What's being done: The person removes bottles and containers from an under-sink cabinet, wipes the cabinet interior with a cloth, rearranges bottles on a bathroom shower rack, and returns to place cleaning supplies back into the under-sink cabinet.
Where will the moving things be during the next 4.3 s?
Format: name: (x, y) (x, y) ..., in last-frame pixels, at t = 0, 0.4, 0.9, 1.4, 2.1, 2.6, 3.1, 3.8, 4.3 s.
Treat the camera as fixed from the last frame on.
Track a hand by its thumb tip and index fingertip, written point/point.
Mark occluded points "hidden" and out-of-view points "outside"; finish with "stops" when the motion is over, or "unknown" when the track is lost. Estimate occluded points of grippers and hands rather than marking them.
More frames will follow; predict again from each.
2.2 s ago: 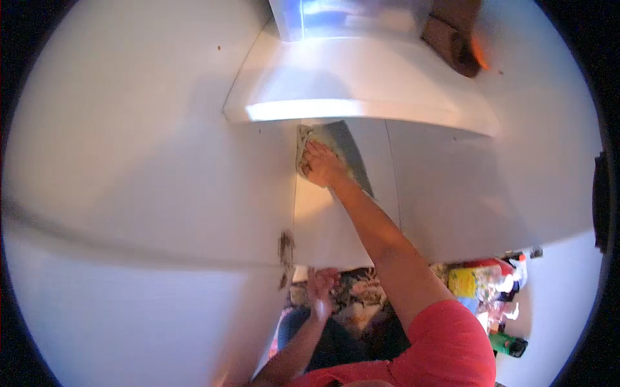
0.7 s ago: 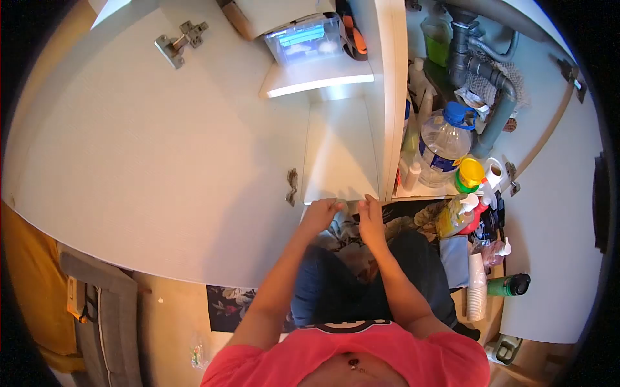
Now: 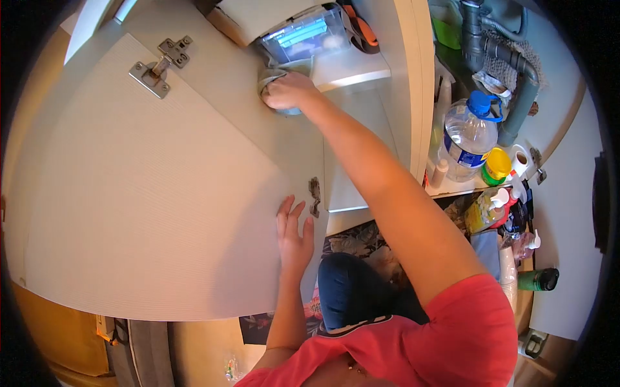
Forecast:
gray-green cleaning cloth: (283, 87) (313, 179) (324, 137) (340, 77) (377, 184) (371, 146) (364, 118) (327, 143) (331, 126)
left hand: (309, 219)/(304, 206) (307, 229)/(306, 215) (322, 230)/(320, 217) (335, 242)/(336, 231) (337, 243)/(340, 237) (381, 229)/(385, 228) (379, 236)/(382, 231) (384, 232)/(388, 226) (382, 232)/(387, 223)
right hand: (272, 98)/(278, 97) (313, 165)/(309, 147) (338, 136)/(330, 117) (298, 74)/(309, 56) (368, 163)/(376, 156) (364, 157)/(368, 145) (355, 107)/(359, 97) (325, 156)/(326, 152) (322, 127)/(324, 120)

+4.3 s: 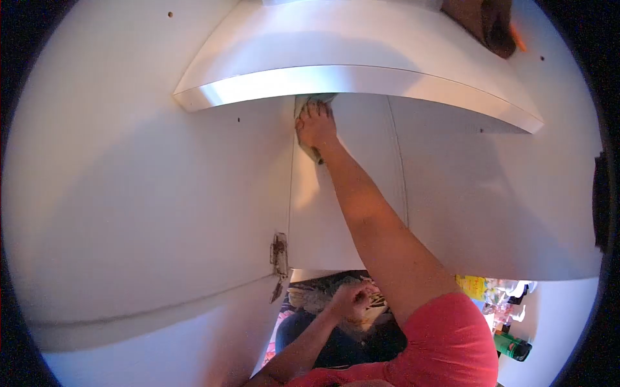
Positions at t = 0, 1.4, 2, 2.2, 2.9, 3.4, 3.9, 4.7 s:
gray-green cleaning cloth: (312, 121) (388, 215) (400, 244) (393, 302) (385, 190) (317, 263) (372, 335) (365, 349)
left hand: (366, 298)/(374, 288) (347, 320)/(353, 317) (348, 317)/(356, 312) (340, 323)/(348, 317) (339, 310)/(342, 305) (329, 309)/(335, 305) (365, 329)/(368, 312) (372, 359)/(369, 338)
right hand: (298, 121)/(303, 109) (371, 233)/(386, 210) (383, 262)/(400, 242) (382, 308)/(388, 297) (369, 197)/(382, 174) (313, 275)/(305, 265) (387, 335)/(381, 316) (368, 355)/(370, 335)

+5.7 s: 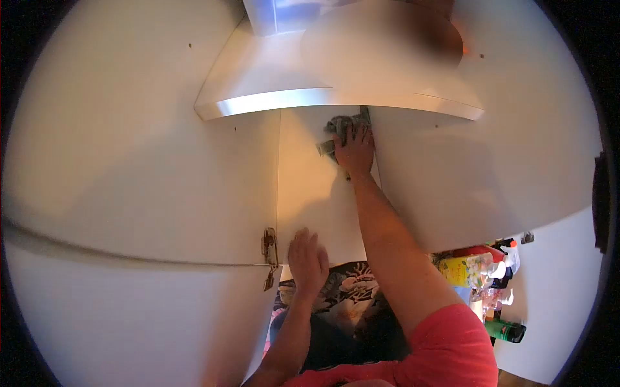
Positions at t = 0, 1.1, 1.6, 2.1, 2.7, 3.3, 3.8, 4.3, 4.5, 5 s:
gray-green cleaning cloth: (347, 135) (351, 286) (482, 315) (473, 305) hidden hidden hidden hidden hidden (468, 308)
left hand: (320, 249)/(314, 235) (325, 296)/(305, 276) (320, 296)/(311, 278) (316, 291)/(310, 276) (337, 326)/(336, 313) (342, 376)/(342, 369) outside/(311, 385) (273, 377)/(261, 370) (274, 373)/(263, 366) (282, 376)/(273, 367)
right hand: (340, 136)/(352, 123) (377, 294)/(375, 294) (498, 324)/(504, 315) (494, 313)/(500, 307) (524, 315)/(553, 276) unknown

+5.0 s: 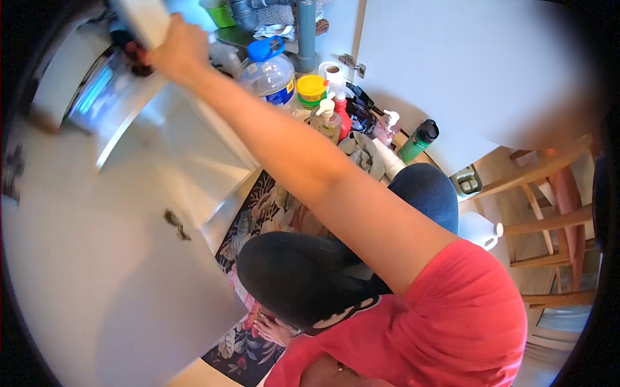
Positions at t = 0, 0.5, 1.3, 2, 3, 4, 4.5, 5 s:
left hand: (276, 315)/(263, 312) (291, 219)/(281, 213) outside unknown
right hand: (146, 58)/(175, 32) (160, 59)/(170, 18) unknown

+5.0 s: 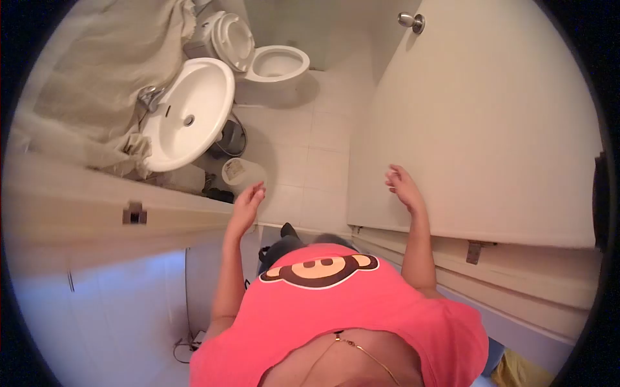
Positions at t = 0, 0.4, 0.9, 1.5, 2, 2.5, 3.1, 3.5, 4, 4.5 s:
left hand: (261, 190)/(262, 184) (271, 107)/(271, 105) (310, 56)/(311, 56) (319, 22)/(319, 24) (342, 13)/(341, 16) (347, 15)/(348, 17) (351, 2)/(350, 4) outside outside outside
right hand: (389, 174)/(391, 168) (393, 149)/(401, 151) (385, 69)/(394, 60) (397, 66)/(403, 66) (394, 51)/(400, 58) (397, 15)/(401, 17) outside outside outside outside

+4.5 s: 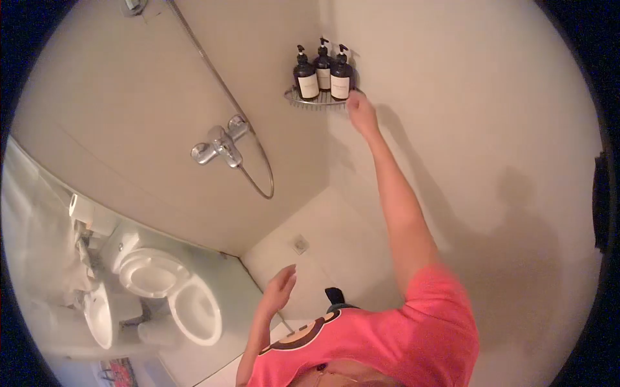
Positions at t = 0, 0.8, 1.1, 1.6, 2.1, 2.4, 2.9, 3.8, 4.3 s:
dark pump bottle with white label: (306, 79) (306, 79) (306, 81) (292, 79) (303, 86) (303, 86) (303, 86) (303, 86) hidden
left hand: (294, 277)/(293, 267) (278, 264)/(276, 256) (285, 268)/(280, 261) (277, 276)/(273, 268) (277, 292)/(273, 285) (277, 304)/(273, 298) (271, 331)/(264, 326) outside outside
right hand: (344, 101)/(350, 95) (339, 80)/(354, 68) (297, 61)/(307, 55) (279, 72)/(288, 63) (313, 37)/(317, 30) (308, 38)/(311, 34) (264, 129)/(262, 129) (250, 386)/(250, 381) (204, 382)/(207, 375)

